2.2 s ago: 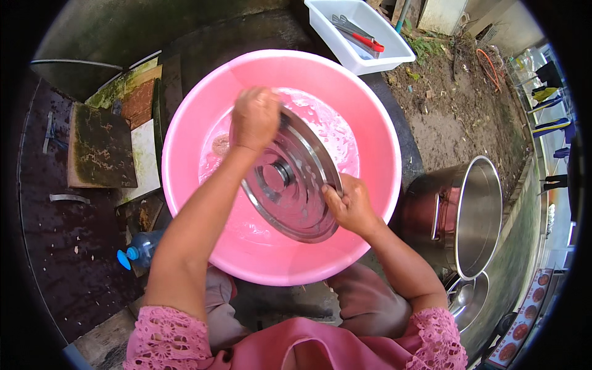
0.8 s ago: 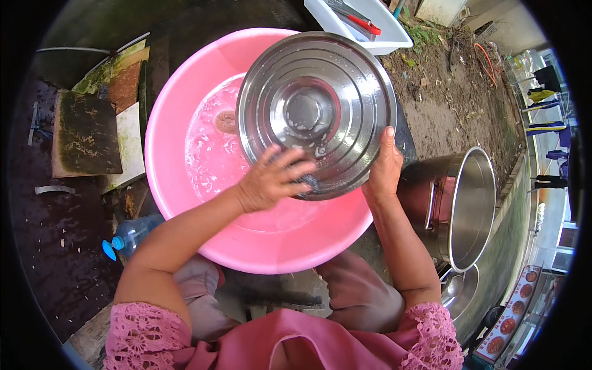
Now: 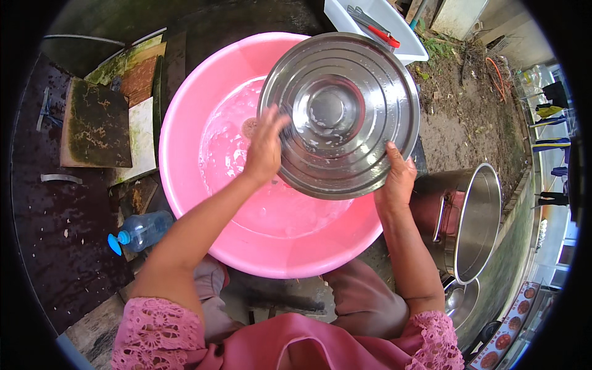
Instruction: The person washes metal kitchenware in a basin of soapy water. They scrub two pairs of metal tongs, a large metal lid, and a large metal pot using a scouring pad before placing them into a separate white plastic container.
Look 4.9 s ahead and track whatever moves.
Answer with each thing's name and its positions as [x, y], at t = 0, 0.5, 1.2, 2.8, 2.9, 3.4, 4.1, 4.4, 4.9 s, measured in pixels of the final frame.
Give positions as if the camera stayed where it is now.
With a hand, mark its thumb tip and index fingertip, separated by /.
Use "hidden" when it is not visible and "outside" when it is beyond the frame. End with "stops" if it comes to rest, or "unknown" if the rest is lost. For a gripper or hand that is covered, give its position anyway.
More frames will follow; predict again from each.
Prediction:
large round steel lid: [337, 114] [332, 118] [293, 161] [312, 146] [311, 150] [329, 135] [301, 155] [308, 161] [328, 144]
steel wool scouring pad: [284, 123] [275, 128] [355, 106] [354, 139] [357, 151] [329, 178] [272, 110] [315, 110] [320, 180]
left hand: [281, 138]/[288, 115] [275, 136]/[270, 112] [341, 115]/[352, 92] [340, 170]/[349, 150] [348, 173]/[358, 154] [318, 191]/[326, 170] [286, 114]/[279, 96] [311, 121]/[305, 98] [317, 188]/[315, 165]
right hand: [392, 142]/[390, 135] [387, 148]/[386, 139] [340, 190]/[337, 182] [375, 157]/[364, 154] [374, 157]/[363, 155] [383, 152]/[377, 147] [340, 189]/[334, 180] [348, 195]/[343, 184] [368, 174]/[367, 164]

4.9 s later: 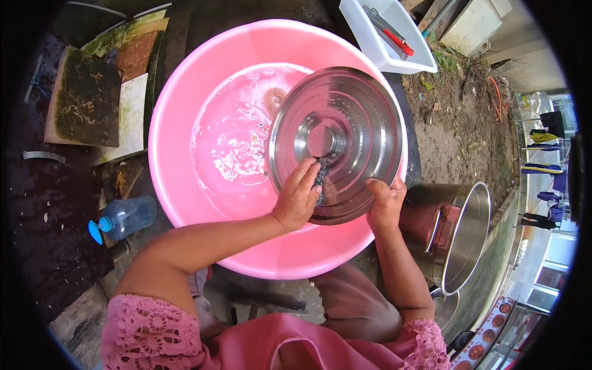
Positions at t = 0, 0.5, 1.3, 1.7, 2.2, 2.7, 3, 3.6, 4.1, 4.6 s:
large round steel lid: [333, 144] [329, 158] [316, 158] [322, 154] [333, 151] [333, 152] [331, 151] [337, 155] [326, 163] [330, 153]
steel wool scouring pad: [318, 179] [297, 176] [304, 191] [320, 141] [328, 172] [321, 178] [330, 152] [309, 176] [309, 123] [327, 189]
left hand: [314, 188]/[314, 163] [290, 176]/[302, 163] [295, 188]/[304, 177] [315, 135]/[314, 126] [323, 176]/[328, 166] [318, 182]/[325, 173] [324, 129]/[323, 126] [293, 184]/[312, 171] [300, 151]/[321, 147] [324, 187]/[327, 165]
right hand: [372, 180]/[371, 170] [367, 184]/[366, 171] [357, 185]/[351, 173] [350, 190]/[345, 176] [363, 184]/[359, 170] [366, 186]/[364, 169] [355, 190]/[350, 175] [369, 186]/[366, 173] [366, 191]/[361, 178] [361, 188]/[355, 173]

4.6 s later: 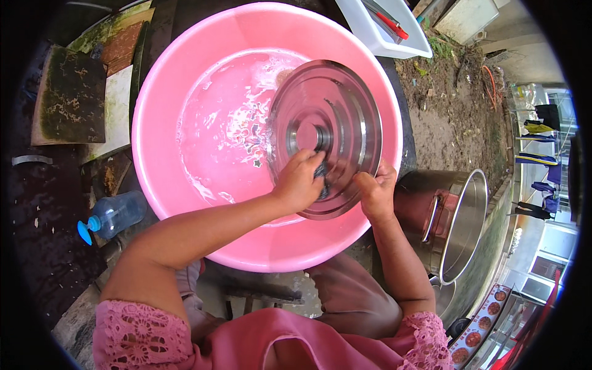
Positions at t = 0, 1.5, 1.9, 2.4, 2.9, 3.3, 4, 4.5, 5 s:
large round steel lid: [322, 139] [316, 142] [322, 143] [319, 135] [296, 124] [265, 124] [288, 140] [278, 126] [307, 128]
steel wool scouring pad: [320, 177] [303, 143] [313, 164] [276, 164] [240, 136] [237, 112] [297, 176] [325, 131] [357, 79]
left hand: [317, 174]/[320, 151] [304, 135]/[307, 124] [311, 148]/[314, 138] [278, 152]/[281, 144] [242, 115]/[241, 110] [237, 86]/[237, 82] [300, 184]/[312, 151] [295, 146]/[314, 138] [354, 95]/[361, 74]
right hand: [356, 175]/[350, 159] [363, 176]/[360, 162] [362, 178]/[360, 164] [358, 171]/[356, 158] [324, 162]/[328, 162] [300, 161]/[305, 162] [345, 138]/[343, 116] [320, 160]/[320, 143] [343, 163]/[344, 161]

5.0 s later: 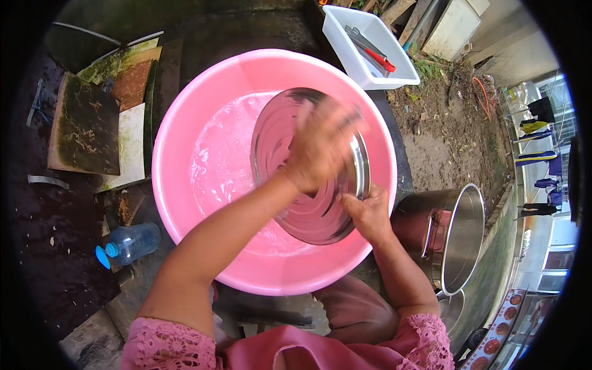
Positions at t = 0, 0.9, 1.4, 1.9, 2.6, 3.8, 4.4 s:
large round steel lid: [309, 167] [303, 176] [307, 169] [324, 150] [334, 127] [302, 177] [316, 154]
steel wool scouring pad: [348, 123] [273, 123] [300, 122] [348, 197] [365, 196] [279, 132] [326, 197]
left hand: [346, 137]/[351, 117] [277, 107]/[276, 107] [309, 130]/[295, 108] [348, 204]/[356, 180] [351, 219]/[362, 197] [279, 128]/[275, 107] [329, 219]/[340, 193]
right hand: [341, 195]/[342, 193] [341, 213]/[344, 213] [340, 198]/[342, 201] [380, 167]/[366, 167] [407, 156]/[384, 144] [368, 179]/[356, 186] [385, 165]/[370, 163]

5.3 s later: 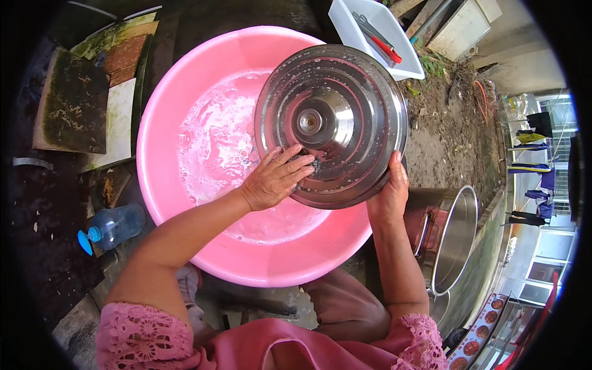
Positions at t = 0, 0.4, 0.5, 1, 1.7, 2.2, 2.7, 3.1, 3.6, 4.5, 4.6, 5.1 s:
large round steel lid: [327, 125] [301, 159] [290, 160] [306, 147] [318, 141] [313, 146] [292, 169] [296, 162] [311, 151] [310, 148] [309, 146] [309, 152]
steel wool scouring pad: [305, 164] [311, 107] [358, 146] [288, 107] [273, 141] [306, 183] [309, 122] [320, 168] [278, 171] [294, 178] [306, 183] [322, 205]
left hand: [294, 183]/[310, 170] [311, 113]/[319, 93] [348, 155]/[361, 131] [286, 116]/[284, 100] [274, 151]/[274, 126] [299, 199]/[313, 178] [301, 136]/[310, 108] [317, 189]/[321, 174] [275, 178]/[277, 166] [293, 182]/[292, 172] [304, 183]/[303, 172] [316, 213]/[323, 200]
right hand: [399, 154]/[382, 144] [366, 160]/[351, 160] [368, 159]/[353, 156] [363, 153]/[347, 155] [380, 155]/[365, 148] [382, 153]/[365, 152] [356, 160]/[342, 164] [361, 154]/[346, 158] [378, 158]/[362, 155] [370, 158]/[356, 157] [368, 158]/[354, 157] [374, 159]/[362, 156]

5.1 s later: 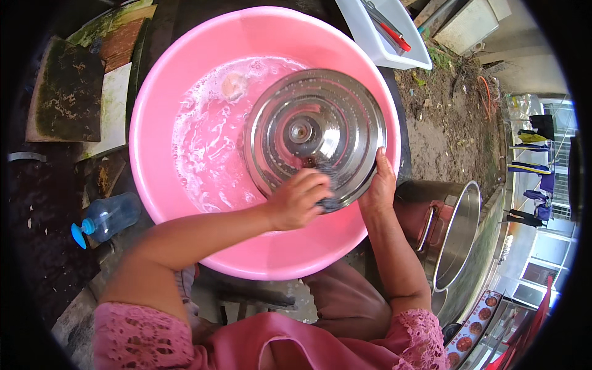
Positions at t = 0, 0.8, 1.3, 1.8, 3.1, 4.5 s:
large round steel lid: [314, 139] [303, 134] [248, 145] [281, 153] [276, 122] [385, 87]
steel wool scouring pad: [327, 194] [247, 145] [163, 147] [165, 144] [164, 143] [170, 145]
left hand: [320, 203]/[327, 190] [247, 154]/[251, 142] [163, 156]/[163, 138] [168, 152]/[165, 135] [169, 150]/[165, 134] [172, 155]/[167, 140]
right hand: [382, 148]/[369, 144] [367, 137]/[356, 136] [288, 170]/[302, 174] [327, 153]/[328, 147] [315, 158]/[322, 151] [444, 121]/[441, 116]

